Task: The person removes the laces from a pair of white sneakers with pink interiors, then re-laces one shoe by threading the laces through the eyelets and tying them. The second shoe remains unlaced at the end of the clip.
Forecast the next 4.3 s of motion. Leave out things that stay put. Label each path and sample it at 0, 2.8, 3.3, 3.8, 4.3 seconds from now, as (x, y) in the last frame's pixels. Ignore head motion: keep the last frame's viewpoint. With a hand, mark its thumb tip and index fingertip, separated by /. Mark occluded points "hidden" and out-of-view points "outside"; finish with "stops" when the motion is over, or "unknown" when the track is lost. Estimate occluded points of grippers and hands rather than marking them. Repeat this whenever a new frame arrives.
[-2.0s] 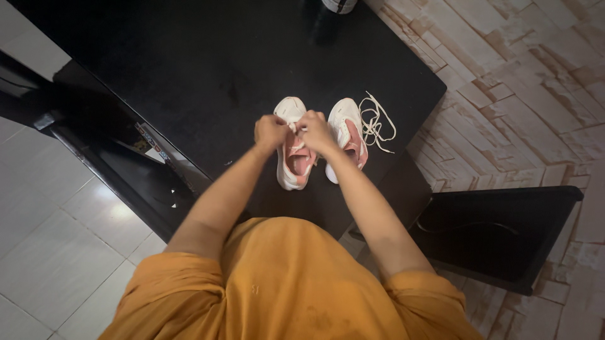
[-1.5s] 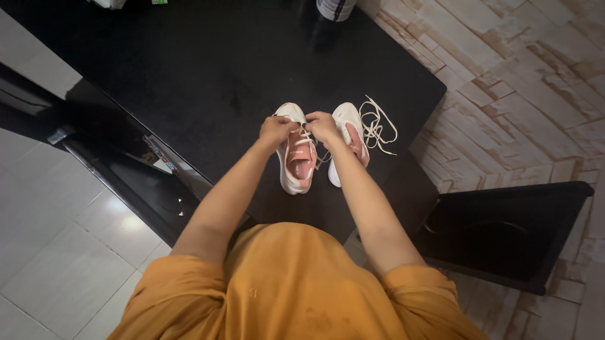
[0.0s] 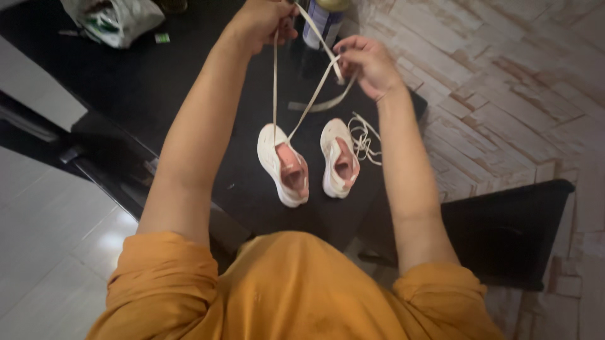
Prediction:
white sneaker with pink interior: (285, 166) (284, 152) (288, 146) (286, 150) (286, 153)
white shoelace: (317, 61) hidden hidden (315, 104) (278, 93)
left hand: (290, 6)/(294, 15) (286, 125)/(283, 122) (276, 133)/(277, 130) (289, 131)/(288, 127) (244, 102)/(248, 106)

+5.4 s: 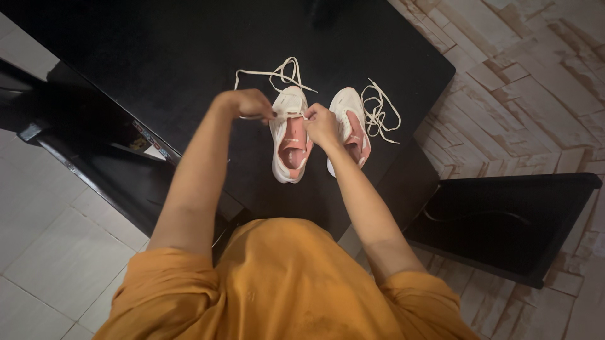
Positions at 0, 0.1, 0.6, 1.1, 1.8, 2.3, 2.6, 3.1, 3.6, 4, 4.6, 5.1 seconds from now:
white shoelace: (276, 76) (275, 78) (280, 80) (282, 79) (288, 82) (296, 80) (299, 80) (292, 72) stops
left hand: (272, 118)/(269, 120) (263, 110)/(264, 114) (268, 89)/(269, 93) (277, 87)/(277, 91) (276, 89)/(277, 92) (269, 100)/(271, 101) (264, 110)/(267, 112) (276, 114)/(279, 112) (280, 119)/(283, 115) (282, 120)/(284, 116) stops
right hand: (306, 122)/(308, 118) (306, 122)/(308, 117) (291, 91)/(283, 87) (289, 84)/(284, 81) (304, 69)/(300, 70) (351, 38)/(344, 41) (352, 34)/(346, 36) (333, 50)/(327, 34) (299, 126)/(294, 124) (298, 125)/(293, 121) stops

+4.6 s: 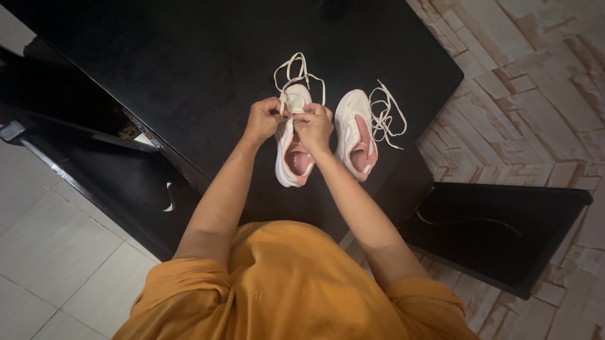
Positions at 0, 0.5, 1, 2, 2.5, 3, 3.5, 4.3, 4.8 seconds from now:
left hand: (286, 119)/(286, 116) (286, 117)/(285, 115) (285, 120)/(284, 108) (282, 114)/(279, 110) (278, 115)/(275, 114) (274, 116)/(274, 113) (280, 118)/(279, 114) (280, 118)/(270, 112) (281, 121)/(263, 105)
right hand: (296, 126)/(295, 119) (296, 125)/(295, 118) (293, 124)/(296, 123) (299, 113)/(295, 110) (293, 129)/(292, 124) (288, 127)/(290, 120) stops

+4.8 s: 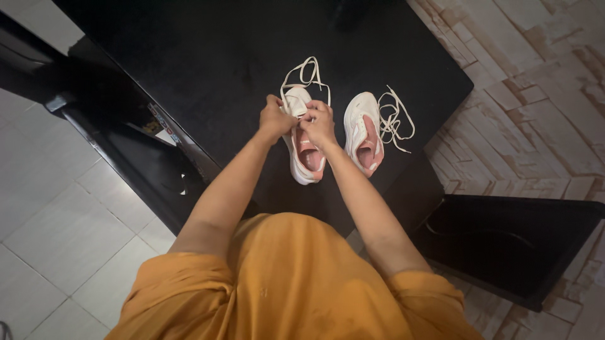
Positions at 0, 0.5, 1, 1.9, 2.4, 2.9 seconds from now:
white shoelace: (306, 76) (306, 76) (306, 89) (306, 84) (309, 84) (299, 85)
left hand: (295, 120)/(278, 105) (292, 119)/(278, 104) (290, 118)/(274, 107) (293, 105)/(290, 107) (302, 108)/(295, 102) (285, 85)/(288, 81)
right hand: (302, 124)/(303, 123) (302, 129)/(305, 124) (334, 136)/(338, 137) (328, 106)/(330, 100) (322, 92)/(326, 86) (305, 78)/(307, 67)

